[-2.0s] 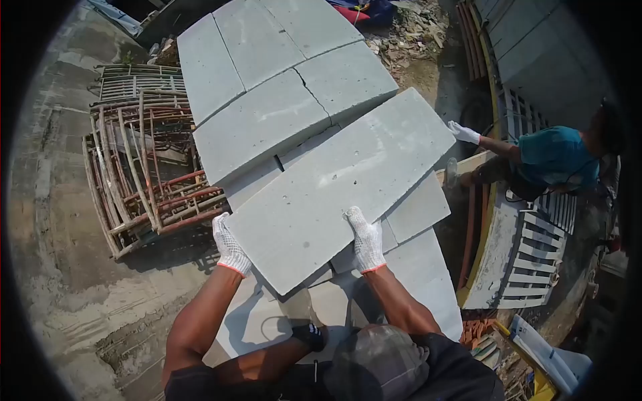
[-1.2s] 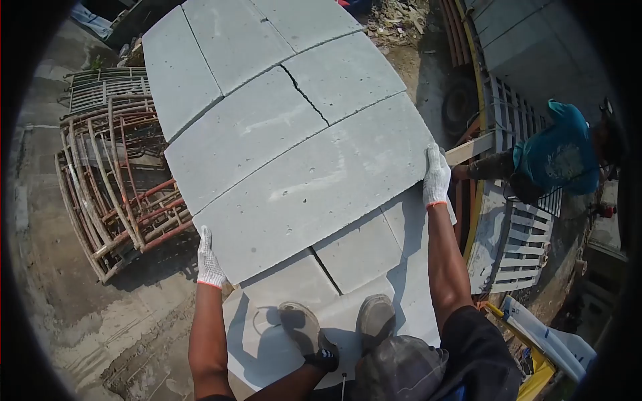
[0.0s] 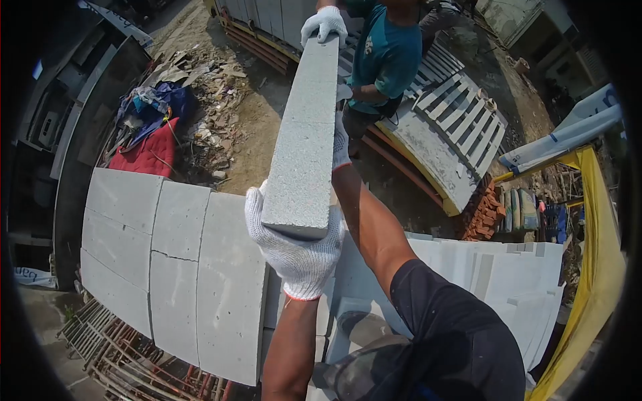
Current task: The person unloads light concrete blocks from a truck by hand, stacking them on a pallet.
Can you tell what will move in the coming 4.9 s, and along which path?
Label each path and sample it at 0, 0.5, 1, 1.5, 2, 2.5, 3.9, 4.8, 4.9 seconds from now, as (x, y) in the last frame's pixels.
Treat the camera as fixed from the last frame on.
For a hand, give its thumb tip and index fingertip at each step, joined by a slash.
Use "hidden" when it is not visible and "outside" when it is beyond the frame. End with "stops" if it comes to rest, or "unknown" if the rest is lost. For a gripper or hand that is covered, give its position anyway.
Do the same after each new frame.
long grey concrete block with red mark: (306, 135) (280, 293) (304, 307) (294, 322) (282, 328) (237, 282) stops
long grey concrete block: hidden hidden hidden hidden (257, 113) (257, 113) (102, 248) (104, 234) (104, 234)
left hand: (324, 212)/(246, 196) (244, 394)/(225, 375) (279, 387)/(275, 374) (273, 374)/(269, 375) (268, 382)/(272, 376) (169, 346)/(139, 330) (92, 309)/(90, 303) (99, 303)/(100, 302) (99, 304)/(100, 304)
right hand: (337, 111)/(315, 111) (326, 223)/(315, 229) (336, 256)/(338, 259) (317, 200)/(329, 191) (296, 229)/(312, 212) (347, 119)/(332, 138) (101, 266)/(116, 265) (119, 217)/(132, 204) (139, 238)/(147, 229)

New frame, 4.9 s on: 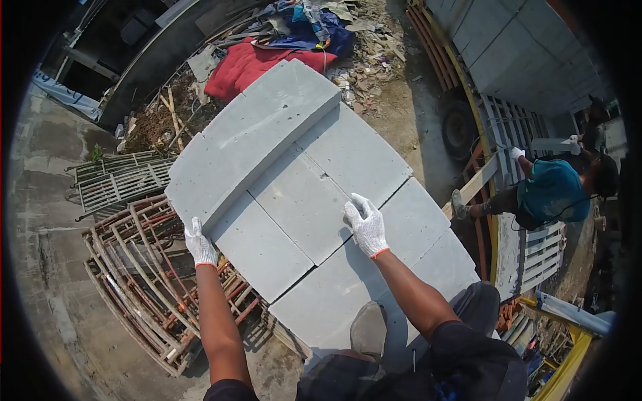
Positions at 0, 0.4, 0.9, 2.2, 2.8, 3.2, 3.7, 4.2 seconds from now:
long grey concrete block: hidden (596, 176) (596, 176) (454, 227) (285, 195) (288, 194) (295, 184) (285, 183)
left hand: (194, 218)/(189, 213) (209, 208)/(184, 215) (406, 223)/(396, 195) (435, 291)/(396, 233) (204, 245)/(215, 234) (203, 239)/(213, 227) (271, 250)/(245, 230) (327, 286)/(310, 262)
right hand: (347, 205)/(351, 196) (406, 240)/(407, 231) (485, 243)/(482, 239) (505, 228)/(487, 203) (332, 174)/(334, 185) (333, 178)/(347, 197) (440, 258)/(443, 254) (441, 295)/(464, 278)

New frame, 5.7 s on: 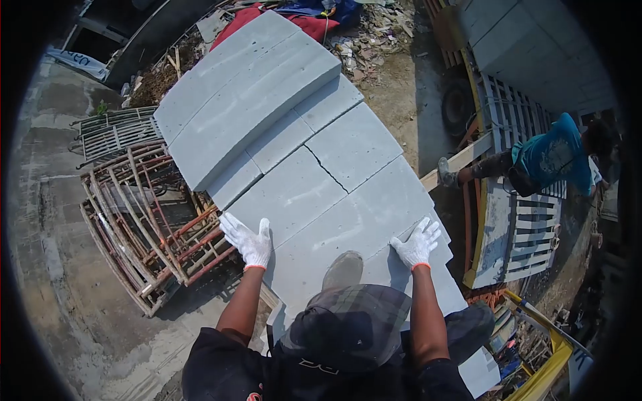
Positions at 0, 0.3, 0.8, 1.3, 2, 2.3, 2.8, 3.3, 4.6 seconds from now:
broken grey concrete block, large piece: hidden hidden (528, 115) (496, 135) (290, 208) (250, 177) (260, 173) (264, 174) (256, 175)
broken grey concrete block, small piece: hidden hidden hidden hidden hidden hidden (552, 93) (552, 93) (333, 114)
left hand: (267, 221)/(228, 215) (218, 177)/(195, 160) (289, 198)/(270, 172) (476, 194)/(448, 132) (221, 226)/(229, 210) (185, 185)/(192, 181) (192, 185)/(197, 182) (305, 193)/(289, 167) (205, 199)/(192, 192)

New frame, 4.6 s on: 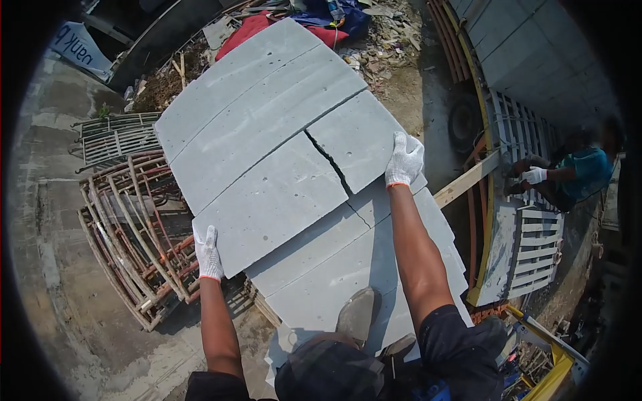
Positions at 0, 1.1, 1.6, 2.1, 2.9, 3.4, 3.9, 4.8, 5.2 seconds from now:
broken grey concrete block, small piece: hidden hidden hidden hidden (550, 166) (546, 225) (449, 261) (288, 276) (288, 274)
left hand: (213, 227)/(198, 217) (231, 229)/(200, 220) (333, 213)/(329, 171) (348, 186)/(351, 151) (438, 244)/(436, 207) (546, 201)/(515, 180) (396, 251)/(404, 243) (267, 307)/(257, 295) (395, 241)/(384, 201)
right hand: (397, 136)/(411, 141) (408, 173)/(432, 168) (439, 271)/(460, 277) (435, 269)/(456, 274) (482, 268)/(480, 267) (566, 260)/(557, 251) (489, 289)/(485, 268) (329, 267)/(346, 242) (539, 251)/(517, 232)

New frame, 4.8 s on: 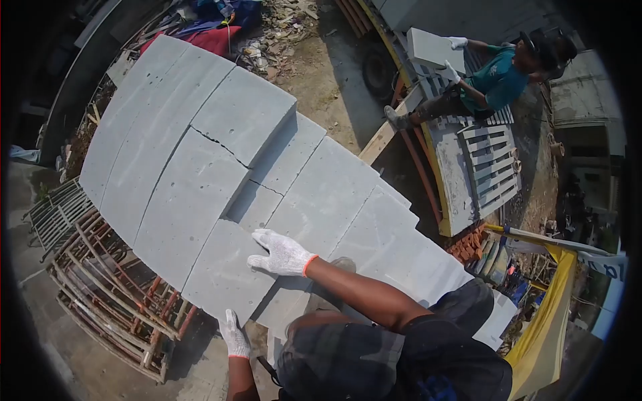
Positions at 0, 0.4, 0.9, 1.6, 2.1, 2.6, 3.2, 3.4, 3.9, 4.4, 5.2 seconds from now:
broken grey concrete block, large piece: (436, 50) (436, 50) (460, 160) (286, 185) (279, 166) (267, 160) stops
left hand: (227, 310)/(217, 303) (300, 199)/(273, 164) (449, 120)/(422, 114) (327, 266)/(327, 249) (283, 251)/(278, 218) (344, 172)/(359, 136) (429, 236)/(443, 205) (448, 270)/(456, 240) (444, 333)/(447, 312) (338, 320)/(321, 306) (282, 332)/(262, 335)
right hand: (257, 249)/(267, 220) (484, 158)/(453, 148) (499, 208)/(488, 188) (300, 135)/(320, 109) (343, 145)/(352, 142) (447, 317)/(448, 314) (443, 345)/(445, 356) (437, 341)/(439, 347) (445, 338)/(450, 337) (444, 320)/(450, 318) (450, 319)/(452, 320)

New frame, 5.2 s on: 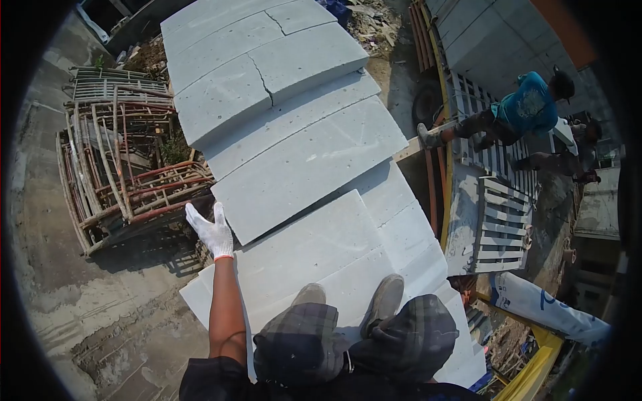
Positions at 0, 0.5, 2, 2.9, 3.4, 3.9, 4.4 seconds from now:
long grey concrete block with red mark: (311, 168) (309, 164) (334, 156) (293, 128) (303, 122) stops
long grey concrete block: hidden hidden (549, 148) (549, 148) (549, 148) (490, 167) (417, 215)
left hand: (225, 203)/(205, 194) (205, 199)/(220, 191) (246, 176)/(247, 168) (183, 132)/(194, 126) (347, 141)/(334, 117) (453, 179)/(427, 169) (319, 261)/(308, 224)
right hand: (416, 328)/(417, 336) (418, 324)/(418, 335) (386, 148)/(374, 146) (377, 182)/(386, 180) (464, 180)/(454, 188) (513, 185)/(490, 167) (454, 199)/(443, 186)

